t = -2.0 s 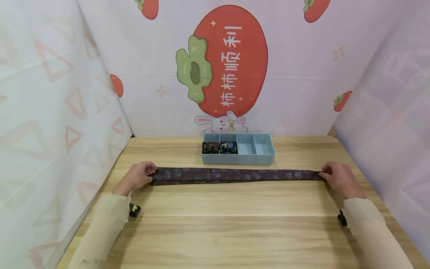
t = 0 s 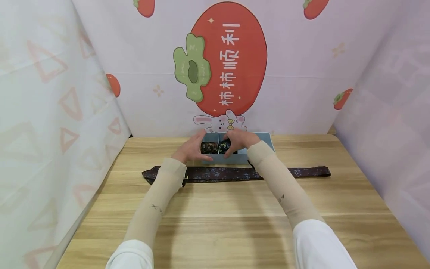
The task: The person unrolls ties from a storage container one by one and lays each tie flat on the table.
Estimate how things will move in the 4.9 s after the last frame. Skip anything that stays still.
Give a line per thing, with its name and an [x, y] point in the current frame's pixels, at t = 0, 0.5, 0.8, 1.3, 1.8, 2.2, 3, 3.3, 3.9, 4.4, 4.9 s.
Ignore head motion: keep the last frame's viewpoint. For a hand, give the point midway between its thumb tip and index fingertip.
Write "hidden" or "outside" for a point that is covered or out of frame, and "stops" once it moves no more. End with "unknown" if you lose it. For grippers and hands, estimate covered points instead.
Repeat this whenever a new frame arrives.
navy tie with blue and yellow pattern: [224, 146] [224, 147] [224, 147] [224, 146] [225, 140] [229, 137] [238, 166] [239, 180] [235, 191] [233, 193] [232, 194]
right hand: [223, 149] [223, 148] [223, 148] [223, 147] [223, 139] [227, 135] [243, 163] [243, 177] [239, 189] [240, 190] [245, 188]

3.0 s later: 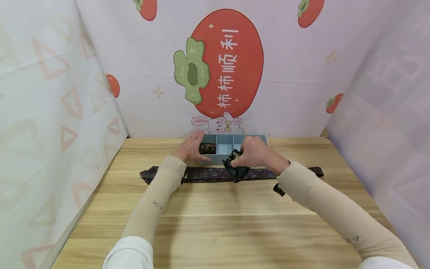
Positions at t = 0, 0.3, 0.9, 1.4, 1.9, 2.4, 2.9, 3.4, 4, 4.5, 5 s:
navy tie with blue and yellow pattern: [236, 165] [237, 179] [233, 190] [230, 191] [229, 193] [234, 193] [236, 192] [238, 191] [230, 195] stops
right hand: [241, 162] [241, 175] [236, 187] [238, 188] [242, 186] [245, 187] [248, 188] [253, 181] [234, 188] [238, 190] [246, 191]

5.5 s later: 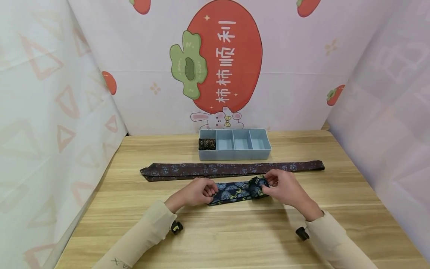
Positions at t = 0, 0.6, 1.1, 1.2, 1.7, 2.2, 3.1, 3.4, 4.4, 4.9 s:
left hand: [215, 197] [215, 197] [214, 197] [213, 197] [213, 197] [214, 197] [211, 197] [210, 197] [205, 197] [205, 197]
right hand: [264, 185] [263, 180] [254, 186] [255, 186] [262, 185] [275, 184] [276, 183] [269, 184] [281, 181] [273, 184]

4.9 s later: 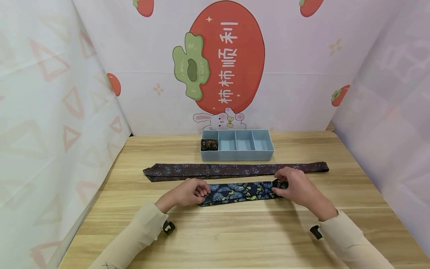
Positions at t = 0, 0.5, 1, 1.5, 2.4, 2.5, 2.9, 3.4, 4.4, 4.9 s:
navy tie with blue and yellow pattern: [244, 191] [247, 191] [250, 191] [254, 191] [252, 191] [252, 190] [250, 190] [254, 190] [248, 191] [243, 192]
left hand: [207, 198] [206, 198] [206, 198] [206, 198] [204, 198] [204, 198] [199, 197] [198, 197] [188, 198] [181, 199]
right hand: [275, 185] [281, 183] [290, 182] [300, 182] [295, 181] [295, 181] [298, 181] [308, 179] [308, 176] [301, 182]

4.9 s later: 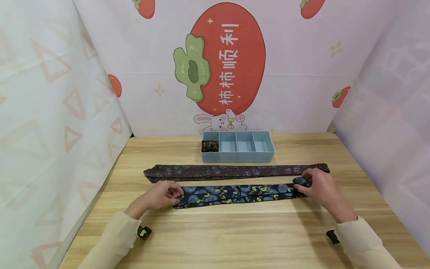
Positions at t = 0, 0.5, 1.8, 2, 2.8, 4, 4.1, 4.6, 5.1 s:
left hand: [181, 200] [175, 200] [169, 199] [168, 199] [161, 199] [156, 199] [155, 199] [148, 200] [147, 199]
right hand: [301, 184] [310, 181] [303, 181] [305, 182] [321, 181] [315, 181] [318, 180] [326, 180] [317, 179]

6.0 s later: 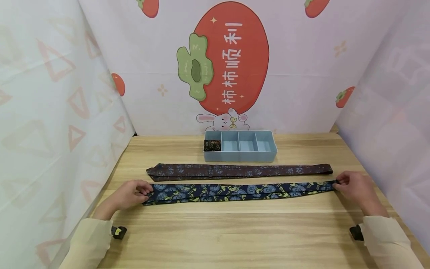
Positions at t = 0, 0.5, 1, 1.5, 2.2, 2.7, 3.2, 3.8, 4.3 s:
left hand: [149, 197] [149, 194] [150, 190] [174, 157] [206, 143] [211, 143] stops
right hand: [339, 184] [338, 184] [335, 174] [286, 152] [219, 142] [212, 147] stops

